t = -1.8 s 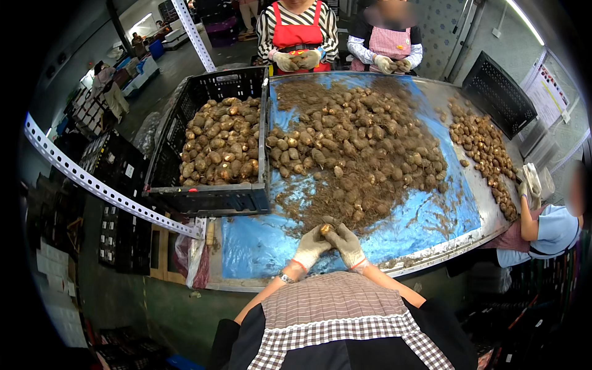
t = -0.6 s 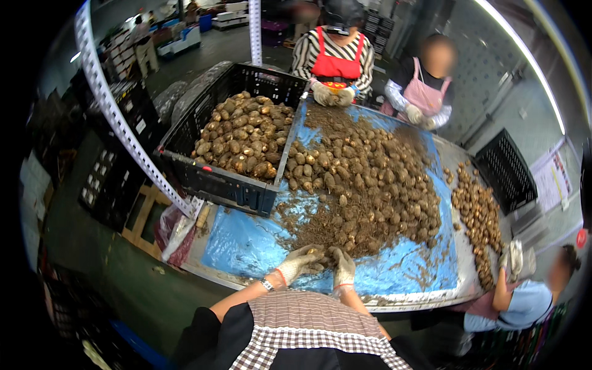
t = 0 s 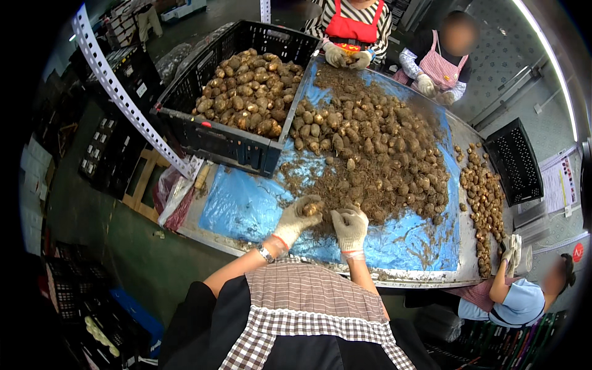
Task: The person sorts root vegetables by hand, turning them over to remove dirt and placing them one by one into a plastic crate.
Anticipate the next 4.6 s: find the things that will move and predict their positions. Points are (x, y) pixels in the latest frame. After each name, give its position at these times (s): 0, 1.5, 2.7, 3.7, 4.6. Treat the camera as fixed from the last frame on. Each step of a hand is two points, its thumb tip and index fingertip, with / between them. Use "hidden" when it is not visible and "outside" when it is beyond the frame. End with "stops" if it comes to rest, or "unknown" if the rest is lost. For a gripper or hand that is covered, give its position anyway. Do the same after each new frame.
small brown taro root: (312, 209) (318, 223) hidden hidden hidden
left hand: (320, 218)/(319, 200) (315, 210)/(313, 207) (318, 240)/(327, 215) (337, 223)/(349, 195) (323, 222)/(328, 208)
right hand: (335, 214)/(337, 214) (313, 226)/(315, 212) (323, 208)/(330, 188) (344, 207)/(349, 190) (358, 184)/(363, 177)

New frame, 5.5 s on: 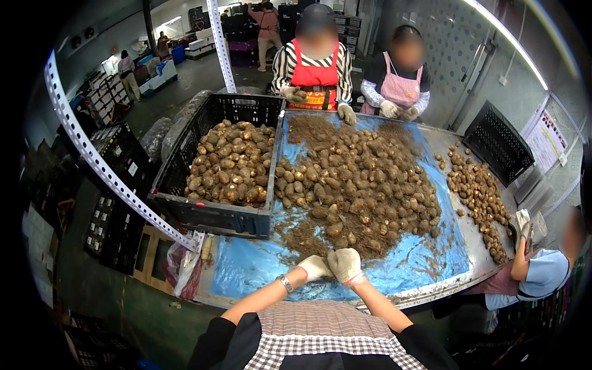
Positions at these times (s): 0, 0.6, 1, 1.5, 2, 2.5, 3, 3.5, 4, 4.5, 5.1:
pale-tipped brown taro root: hidden hidden hidden (330, 243) (329, 239) (331, 248) (336, 250) (326, 255) (330, 250) (330, 245) (325, 248)
left hand: (334, 277)/(326, 272) (333, 253)/(330, 252) (328, 255)/(323, 256) (338, 255)/(332, 257) (333, 251)/(332, 252) (331, 258)/(330, 263) (330, 262)/(323, 260) (326, 256)/(326, 263) (327, 259)/(330, 261) (328, 257)/(331, 256) (317, 246)/(319, 238)
right hand: (328, 253)/(335, 263) (336, 245)/(341, 248) (326, 244)/(334, 245) (328, 229)/(339, 239) (332, 242)/(327, 229) (332, 254)/(326, 237) (341, 231)/(335, 233) (336, 245)/(333, 240) (339, 242)/(336, 237) (333, 255)/(330, 238) (326, 255)/(322, 243)

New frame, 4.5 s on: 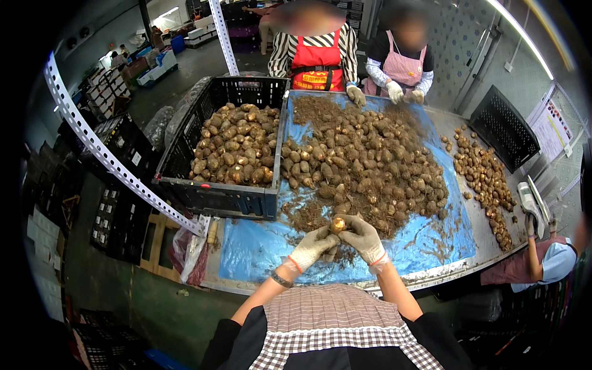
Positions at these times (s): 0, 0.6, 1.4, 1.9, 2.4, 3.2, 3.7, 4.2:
pale-tipped brown taro root: (338, 225) (333, 228) (337, 223) (326, 221) (334, 231) (343, 228) (342, 229) (338, 234)
left hand: (336, 237)/(339, 236) (325, 226)/(326, 218) (310, 229)/(311, 225) (319, 224)/(320, 217) (336, 234)/(338, 221) (317, 220)/(317, 216) (332, 229)/(330, 220) (343, 242)/(344, 225)

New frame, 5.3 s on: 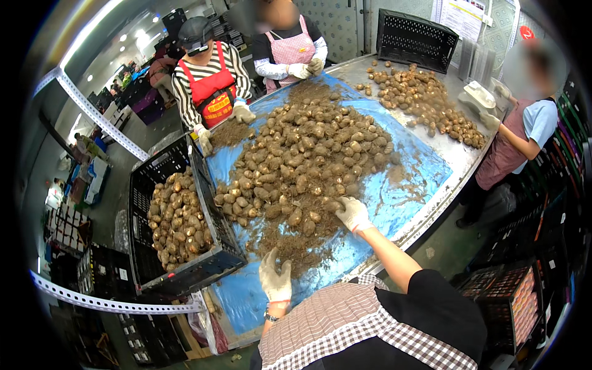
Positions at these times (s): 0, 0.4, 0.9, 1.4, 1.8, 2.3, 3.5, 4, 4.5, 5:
small hairy taro root: (336, 206) (303, 244) (299, 246) (294, 248) (290, 250) (278, 247) (282, 246) (293, 254) (313, 255) (387, 166)
left hand: (287, 263)/(274, 251) (306, 248)/(297, 239) (272, 236)/(285, 245) (266, 237)/(276, 237) (283, 237)/(281, 241) (277, 238)/(282, 242) (283, 249)/(275, 239) (279, 247)/(286, 245) (312, 254)/(309, 243) (298, 248)/(296, 245)
right hand: (337, 213)/(335, 201) (298, 237)/(291, 239) (275, 248)/(266, 232) (268, 235)/(270, 231) (276, 229)/(285, 240) (275, 239)/(276, 234) (288, 251)/(282, 231) (300, 260)/(294, 241) (314, 258)/(311, 233) (389, 172)/(374, 169)

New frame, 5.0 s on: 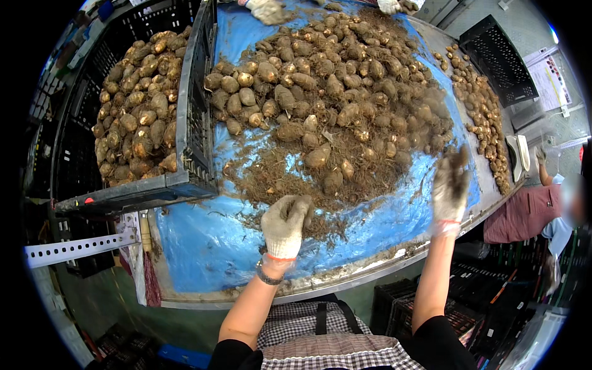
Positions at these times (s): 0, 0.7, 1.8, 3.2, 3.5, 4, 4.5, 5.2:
oval brown taro root: (333, 182) (338, 192) (321, 191) (321, 200) (316, 205) (325, 199) (326, 202) (319, 207)
left hand: (309, 204)/(306, 197) (332, 203)/(325, 178) (312, 195)/(322, 188) (299, 195)/(293, 188) (312, 202)/(306, 190) (313, 207)/(311, 194) (316, 206)/(311, 195) (313, 212)/(305, 194)
right hand: (460, 172)/(448, 158) (345, 195)/(333, 178) (341, 193)/(332, 189) (328, 208)/(324, 184) (323, 216)/(320, 190) (329, 210)/(329, 180) (323, 215)/(335, 173) (319, 218)/(328, 175)

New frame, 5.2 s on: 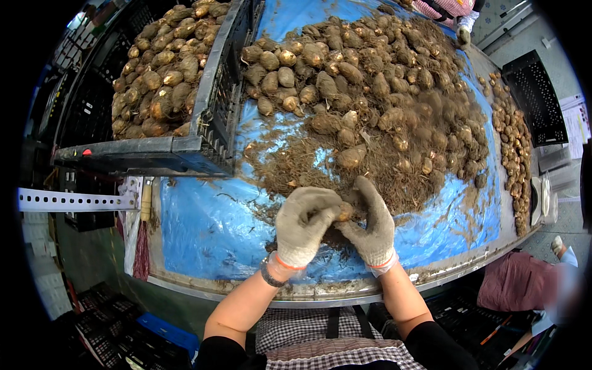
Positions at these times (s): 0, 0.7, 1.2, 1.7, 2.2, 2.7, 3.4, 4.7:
oval brown taro root: (343, 212) (397, 189) hidden hidden hidden hidden hidden hidden
large elongated taro root: (352, 156) (352, 156) (347, 160) (341, 196) (349, 213) (323, 185) (347, 222) (357, 213)
left hand: (336, 216)/(331, 195) (323, 203)/(318, 197) (332, 203)/(330, 186) (346, 216)/(332, 186) (352, 228)/(345, 211) (332, 205)/(328, 193) (357, 240)/(341, 226) (348, 219)/(358, 234)
right hand: (339, 224)/(360, 179) (412, 199)/(406, 175) (350, 175)/(355, 142) (355, 199)/(347, 172) (359, 210)/(356, 190) (356, 211)/(351, 203) (352, 208)/(345, 203) (376, 192)/(368, 190)

